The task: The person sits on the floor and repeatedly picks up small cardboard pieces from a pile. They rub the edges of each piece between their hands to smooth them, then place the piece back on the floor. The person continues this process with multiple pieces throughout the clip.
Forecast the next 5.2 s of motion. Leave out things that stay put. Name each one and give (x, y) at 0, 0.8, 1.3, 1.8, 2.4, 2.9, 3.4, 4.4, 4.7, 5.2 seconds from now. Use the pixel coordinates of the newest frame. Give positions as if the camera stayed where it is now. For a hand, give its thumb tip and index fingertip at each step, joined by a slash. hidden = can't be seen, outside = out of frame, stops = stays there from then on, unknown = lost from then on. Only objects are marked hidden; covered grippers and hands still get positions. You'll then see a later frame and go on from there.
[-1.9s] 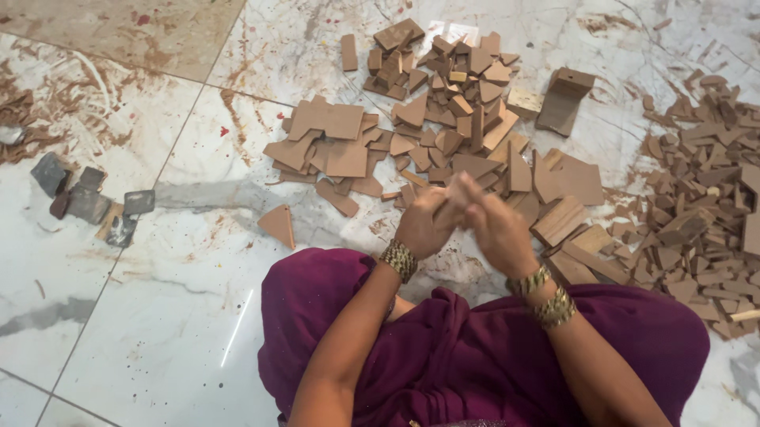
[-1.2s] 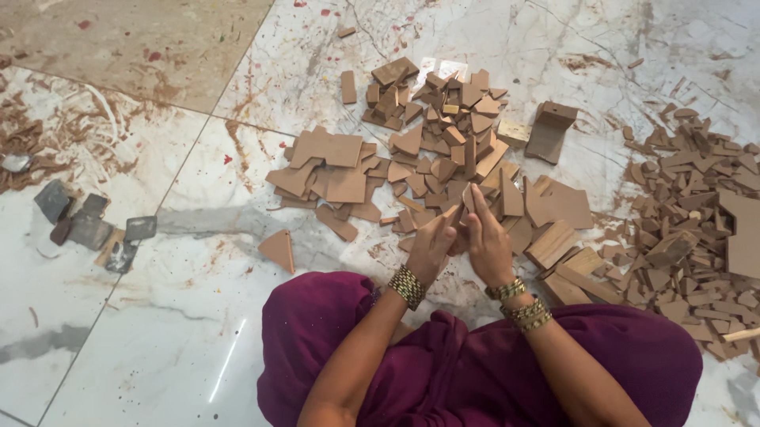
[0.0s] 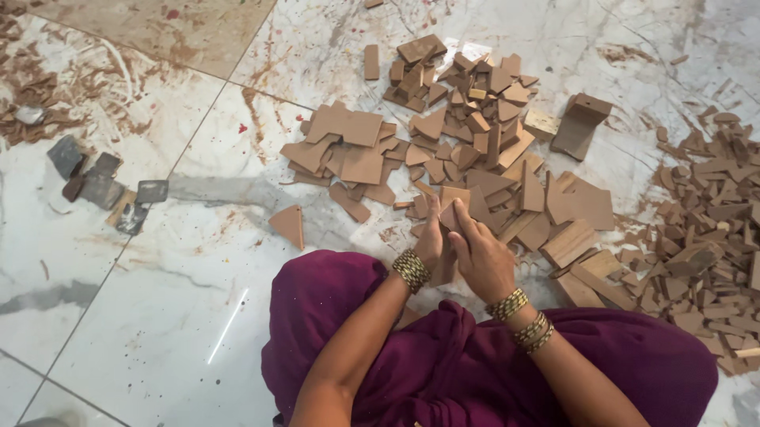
notched brown board with tabs: (441, 228) (347, 156) (344, 161) (346, 163) (340, 159) stops
dark brown sandpaper piece: (452, 204) (517, 202) (503, 207) (508, 206) (609, 208) outside (673, 245) (584, 171) (627, 161) (615, 119)
large brown board with stepped edge: (585, 203) (585, 203) (585, 203) (585, 203) (585, 203) (585, 203) (562, 199) (520, 196) (552, 173) (534, 163)
left hand: (431, 200)/(471, 211) (302, 134)/(334, 145) (314, 157)/(297, 170) (278, 136)/(273, 148) (347, 135)/(302, 131) (559, 230)/(573, 206) (570, 237)/(583, 192) (504, 192)/(474, 130) (504, 96)/(512, 87) (492, 100)/(545, 115)
right hand: (458, 230)/(464, 195) (530, 196)/(506, 218) (513, 204)/(493, 204) (518, 207)/(501, 203) (630, 218)/(581, 212) outside (697, 263)/(658, 233) (552, 181)/(561, 169) (586, 174)/(600, 149) (584, 135)/(586, 93)

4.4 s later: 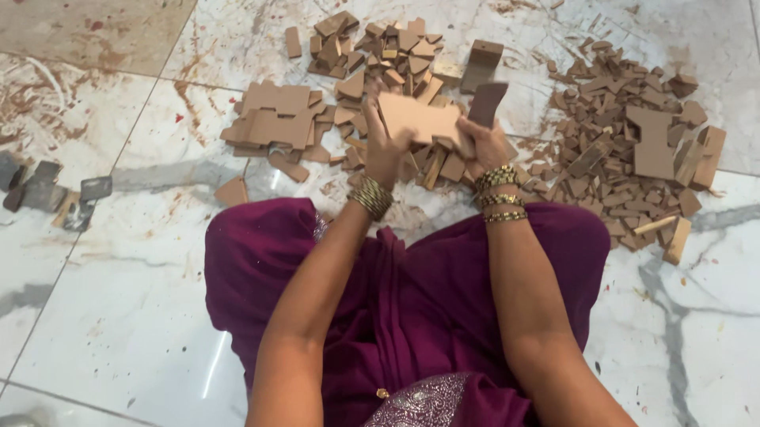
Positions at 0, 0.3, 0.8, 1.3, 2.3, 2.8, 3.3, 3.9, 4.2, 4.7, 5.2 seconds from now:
dark brown sandpaper piece: (486, 103) (513, 84) (478, 36) (421, 27) (385, 101) (357, 145) (378, 130) (376, 144) (393, 133) (407, 122) (459, 119)
large brown board with stepped edge: (420, 121) (440, 93) (408, 75) (363, 106) (365, 139) (383, 124) (380, 144) (382, 149) (383, 147) (390, 140) (399, 126)
left hand: (413, 125)/(378, 76) (385, 31)/(402, 32) (371, 32)/(421, 42) (306, 98)/(354, 85) (374, 167)/(373, 146) (384, 169)/(381, 149) (390, 167)/(388, 141) (390, 179)/(388, 147) (396, 175)/(398, 149) (395, 173)/(399, 142) (401, 175)/(401, 140)
right hand: (460, 116)/(468, 106) (481, 101)/(492, 79) (455, 52)/(454, 21) (406, 68)/(409, 38) (388, 116)/(386, 90) (366, 161)/(364, 124) (380, 150)/(376, 125) (384, 157)/(378, 143) (405, 147)/(399, 131) (418, 136)/(417, 116) (476, 108)/(450, 121)

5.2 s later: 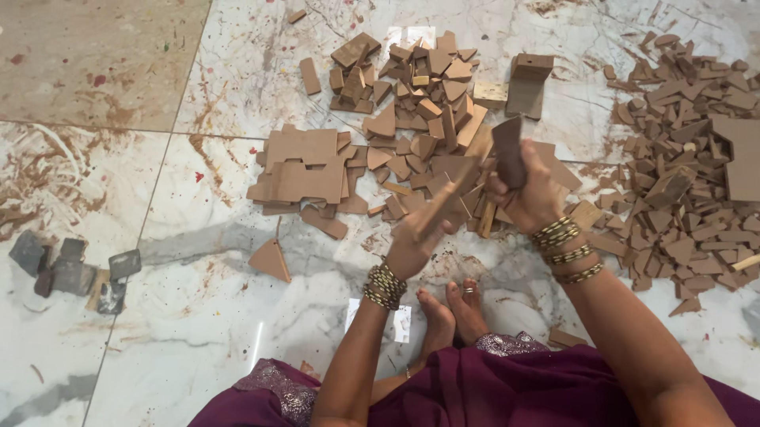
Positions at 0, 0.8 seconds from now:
dark brown sandpaper piece: (509, 151) (426, 178)
large brown board with stepped edge: (455, 187) (436, 224)
left hand: (451, 224)/(445, 183) (449, 219)/(446, 200)
right hand: (529, 138)/(498, 153) (437, 196)/(433, 159)

